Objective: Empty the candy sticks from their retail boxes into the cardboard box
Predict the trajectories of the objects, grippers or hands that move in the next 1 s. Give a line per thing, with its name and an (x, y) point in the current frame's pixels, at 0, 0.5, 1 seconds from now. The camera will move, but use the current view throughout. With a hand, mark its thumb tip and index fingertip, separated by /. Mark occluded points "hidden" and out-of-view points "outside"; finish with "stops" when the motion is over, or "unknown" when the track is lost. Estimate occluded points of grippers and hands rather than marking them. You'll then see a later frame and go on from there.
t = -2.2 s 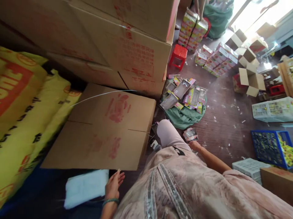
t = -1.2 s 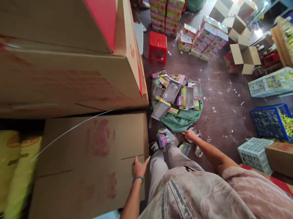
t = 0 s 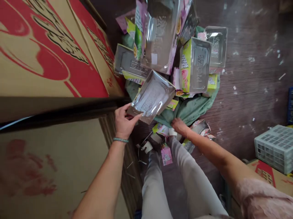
green woven sack: (185, 106) (182, 104) (169, 104)
empty yellow-pink candy box with clear tray: (152, 96) (163, 93) (163, 93)
empty pink candy box with clear tray: (160, 35) (160, 35) (123, 20)
left hand: (141, 115)/(132, 104) (155, 105)/(140, 100) (148, 113)/(148, 110)
right hand: (173, 127)/(173, 128) (174, 145)/(170, 150) (116, 22)/(135, 26)

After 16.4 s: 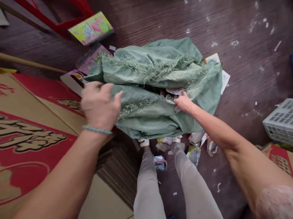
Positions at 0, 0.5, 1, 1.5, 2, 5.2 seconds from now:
green woven sack: (156, 88) (156, 91) (152, 111) stops
empty lime-green candy box: (194, 155) (194, 155) (194, 155) (194, 155) (194, 155) (188, 109)
right hand: (173, 108)/(174, 104) (201, 141)/(198, 142) (210, 149)/(211, 142) outside/(219, 209) (204, 165)/(206, 161) (189, 116)/(190, 112)

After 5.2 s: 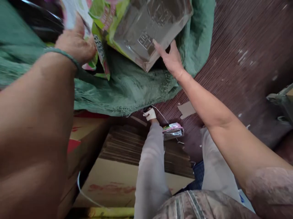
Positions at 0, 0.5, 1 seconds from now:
empty lime-green candy box: (146, 27) (154, 66) (154, 66)
right hand: (155, 41)/(159, 38) (185, 110)/(182, 104) (193, 111)/(192, 104)

